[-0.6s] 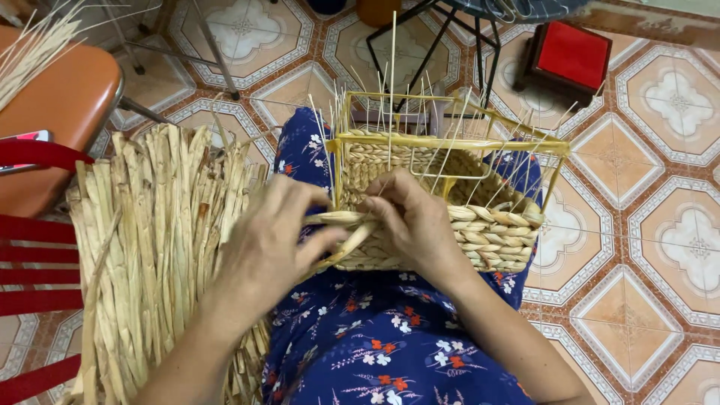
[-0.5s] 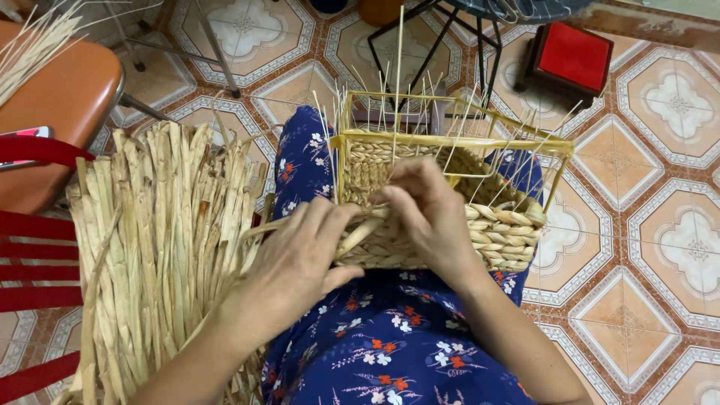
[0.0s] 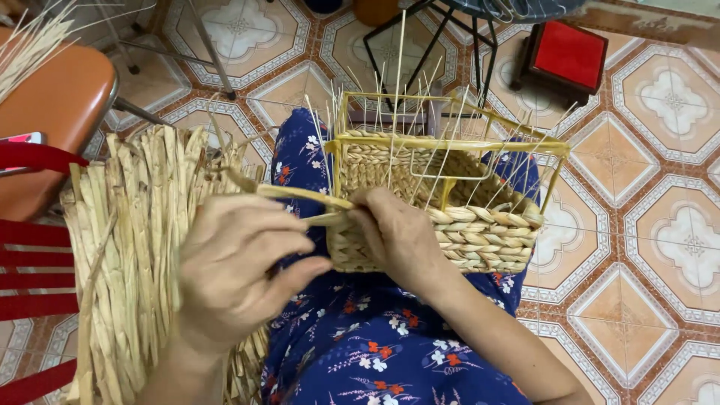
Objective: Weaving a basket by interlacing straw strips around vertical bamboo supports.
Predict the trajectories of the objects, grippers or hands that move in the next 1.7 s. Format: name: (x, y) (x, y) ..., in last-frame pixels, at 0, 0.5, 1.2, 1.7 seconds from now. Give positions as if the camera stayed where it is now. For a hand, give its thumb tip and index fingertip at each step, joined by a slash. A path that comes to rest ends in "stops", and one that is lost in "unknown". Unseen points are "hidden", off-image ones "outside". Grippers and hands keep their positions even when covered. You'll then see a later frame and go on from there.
short tapered straw strip: (295, 194) (337, 143) (335, 172) (274, 201)
long straw strip: (315, 220) (300, 269) (303, 269) (316, 248)
left hand: (325, 260)/(310, 236) (320, 202)/(333, 179) (318, 199)/(310, 187) (325, 242)/(326, 245)
right hand: (352, 214)/(355, 202) (365, 223)/(352, 191) (457, 206)/(442, 192) (369, 213)/(366, 187)

